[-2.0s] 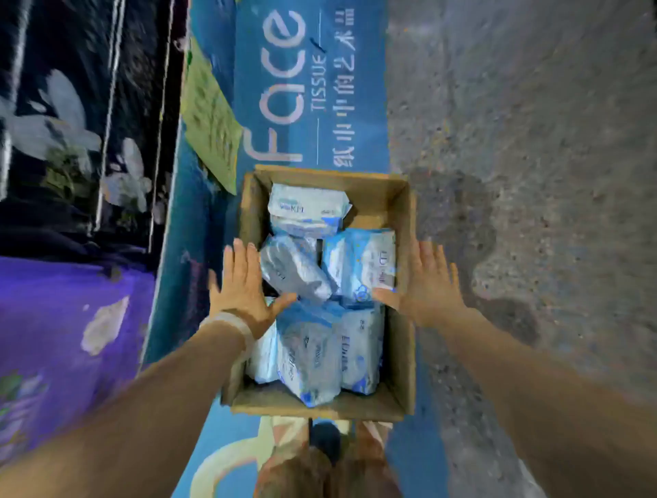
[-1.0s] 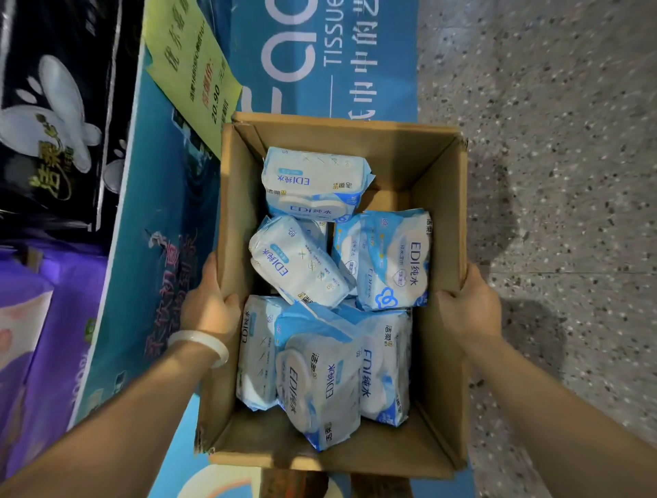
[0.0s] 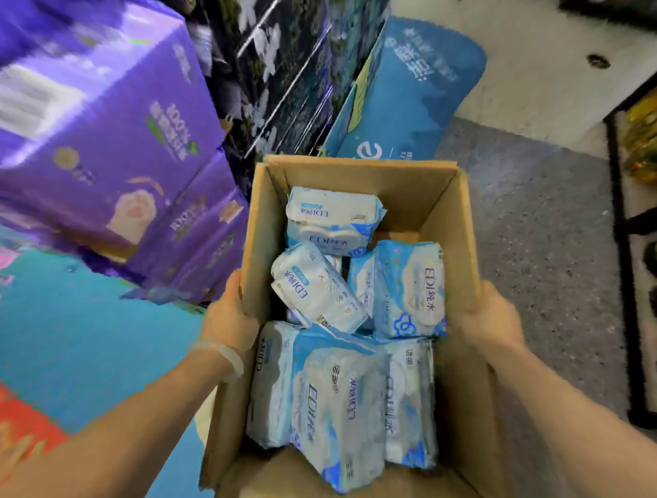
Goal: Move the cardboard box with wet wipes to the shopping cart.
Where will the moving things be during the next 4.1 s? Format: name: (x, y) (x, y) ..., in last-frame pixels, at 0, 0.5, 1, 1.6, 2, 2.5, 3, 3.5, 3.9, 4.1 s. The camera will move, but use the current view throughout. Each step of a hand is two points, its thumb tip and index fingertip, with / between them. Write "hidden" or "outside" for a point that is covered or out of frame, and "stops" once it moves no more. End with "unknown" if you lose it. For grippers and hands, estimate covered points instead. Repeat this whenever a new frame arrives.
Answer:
open cardboard box: (354, 334) outside outside outside outside outside outside outside outside outside
blue and white wet wipes pack: (340, 411) outside outside outside outside outside outside outside outside outside
blue and white wet wipes pack: (410, 400) outside outside outside outside outside outside outside outside outside
blue and white wet wipes pack: (318, 289) outside outside outside outside outside outside outside outside outside
blue and white wet wipes pack: (334, 221) (99, 391) outside outside outside outside outside outside outside outside
left hand: (247, 315)/(245, 273) outside outside outside outside outside outside outside outside outside
right hand: (457, 307)/(468, 294) (290, 406)/(307, 388) outside outside outside outside outside outside outside outside

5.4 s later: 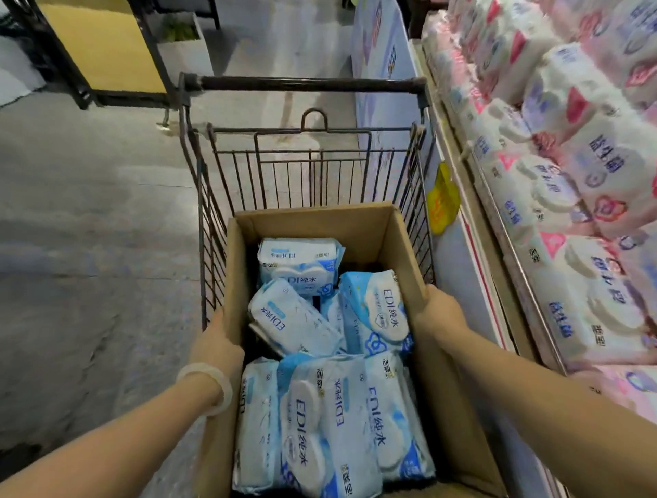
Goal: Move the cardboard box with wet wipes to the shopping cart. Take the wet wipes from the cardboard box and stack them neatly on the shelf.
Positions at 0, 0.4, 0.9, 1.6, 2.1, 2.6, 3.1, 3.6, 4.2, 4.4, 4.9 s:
open cardboard box: (331, 354) (327, 357) (323, 370) (328, 366) stops
blue and white wet wipes pack: (328, 426) (327, 403) (318, 399) (317, 398) (326, 385) (328, 382) (336, 383) (334, 387) (325, 417) outside hidden
blue and white wet wipes pack: (396, 416) (380, 369) (355, 352) (358, 368) stops
blue and white wet wipes pack: (300, 265) (300, 264) (300, 277) stops
left hand: (234, 345)/(234, 312) (238, 332)/(237, 305) (259, 341)/(234, 313) (285, 367)/(276, 358) (318, 387)/(315, 336) (329, 367)/(315, 352) (338, 353)/(317, 354) (330, 363)/(307, 368) (307, 448)/(296, 366) outside/(385, 395) unknown
right hand: (402, 307)/(415, 303) (393, 300)/(402, 296) (373, 308)/(384, 288) (289, 357)/(325, 326) (319, 363)/(328, 325) (321, 354)/(344, 333) (336, 368)/(357, 385) (333, 389)/(374, 359) (320, 464)/(346, 397) outside/(458, 476) unknown

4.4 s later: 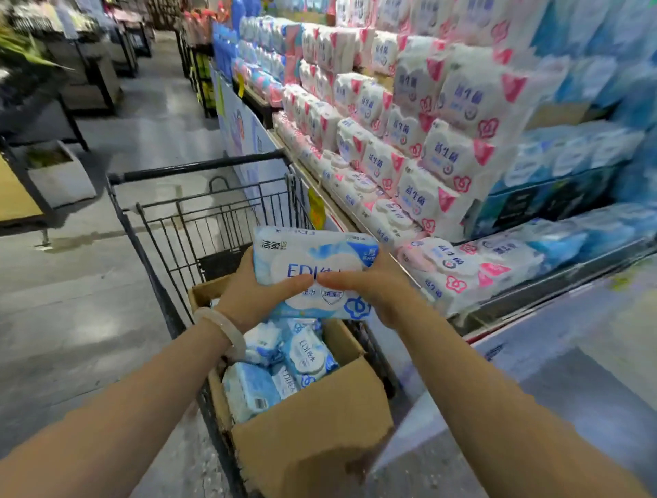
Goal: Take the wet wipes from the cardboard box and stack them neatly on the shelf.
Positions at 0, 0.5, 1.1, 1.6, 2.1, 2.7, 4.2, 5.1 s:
blue and white wet wipes pack: (314, 273) (618, 294) (651, 215) (630, 173) (613, 185) (633, 180) hidden hidden
blue and white wet wipes pack: (293, 304) (293, 304) (293, 304) (293, 304) (293, 304) (293, 304) (293, 304) (308, 350)
left hand: (314, 283)/(293, 254) (634, 305)/(575, 265) outside/(617, 196) (642, 182)/(626, 171) (621, 197)/(581, 186) (626, 194)/(598, 170) (325, 394)/(256, 364) (301, 354)/(294, 330)
right hand: (319, 286)/(324, 260) outside/(643, 275) outside (649, 181)/(652, 152) (622, 196)/(618, 188) (624, 194)/(617, 165) (313, 360)/(282, 317) (301, 367)/(334, 359)

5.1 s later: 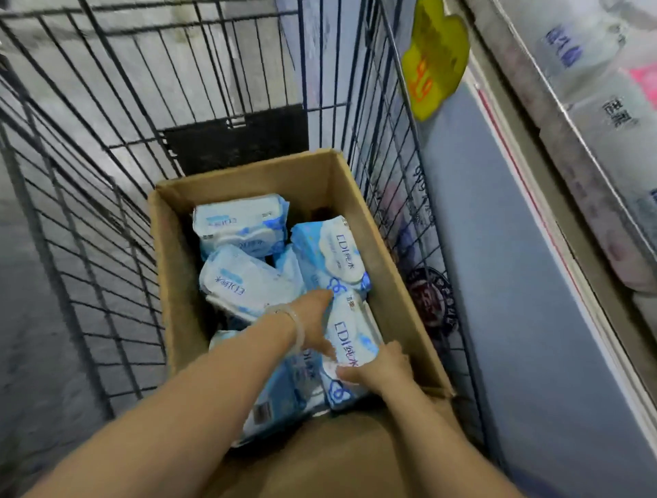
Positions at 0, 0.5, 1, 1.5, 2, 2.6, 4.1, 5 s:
blue and white wet wipes pack: (349, 347) (347, 348) (340, 325) (451, 314) hidden hidden outside outside
left hand: (337, 351)/(328, 291) (343, 358)/(325, 305) (336, 346)/(302, 287) (448, 381)/(479, 272) unknown
right hand: (334, 370)/(384, 348) (337, 384)/(379, 349) (362, 372)/(384, 318) (550, 441)/(565, 299) unknown

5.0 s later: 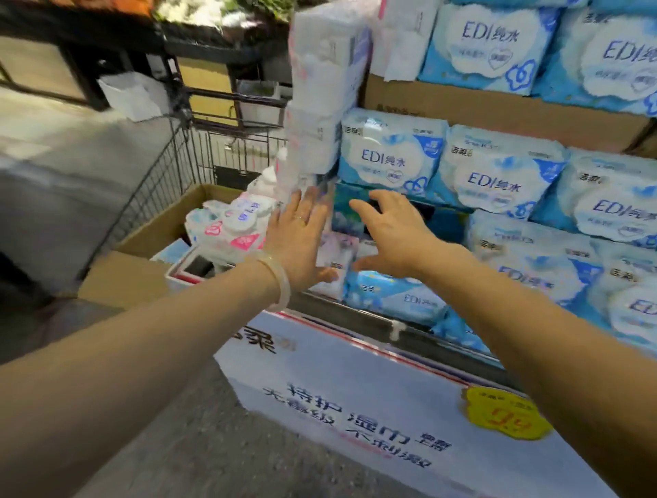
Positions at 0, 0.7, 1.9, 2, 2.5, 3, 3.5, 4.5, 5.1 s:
blue and white wet wipes pack: (207, 231) (207, 231) (209, 233) (210, 236) (214, 239) (217, 255) (221, 261) (189, 175) (183, 271)
left hand: (339, 267)/(323, 189) (82, 267)/(56, 210) (189, 228)/(189, 205) (191, 229)/(192, 208) (196, 225)/(197, 223) (200, 243)/(203, 237) (203, 244)/(210, 241) (150, 166)/(159, 150) (75, 268)/(172, 219)
right hand: (348, 264)/(352, 197) (124, 254)/(132, 204) (188, 237)/(225, 222) (187, 241)/(225, 228) (199, 239)/(222, 233) (214, 233)/(243, 244) (187, 249)/(229, 266) (151, 172)/(169, 159) (76, 273)/(133, 259)

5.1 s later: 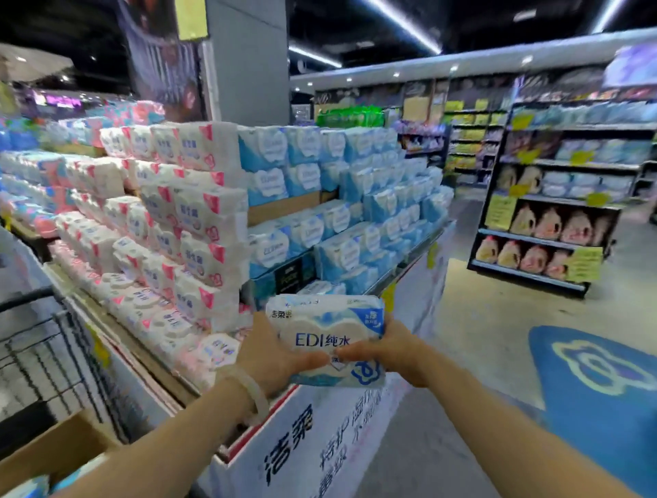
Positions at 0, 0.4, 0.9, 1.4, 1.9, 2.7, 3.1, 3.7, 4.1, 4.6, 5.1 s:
blue and white wet wipes pack: (326, 339) (345, 275) (301, 272) (307, 269) (308, 268) hidden hidden hidden hidden hidden hidden
left hand: (333, 359)/(291, 327) (348, 285)/(317, 267) (301, 282)/(272, 275) (315, 281)/(277, 262) (312, 283)/(286, 264) (161, 478)/(61, 456) outside outside outside outside (0, 488)/outside
right hand: (336, 360)/(339, 327) (356, 288)/(352, 270) (317, 275)/(313, 242) (324, 277)/(303, 248) (324, 277)/(303, 249) (185, 450)/(127, 390) outside/(35, 465) outside/(43, 487) outside/(41, 488) outside outside/(7, 469)

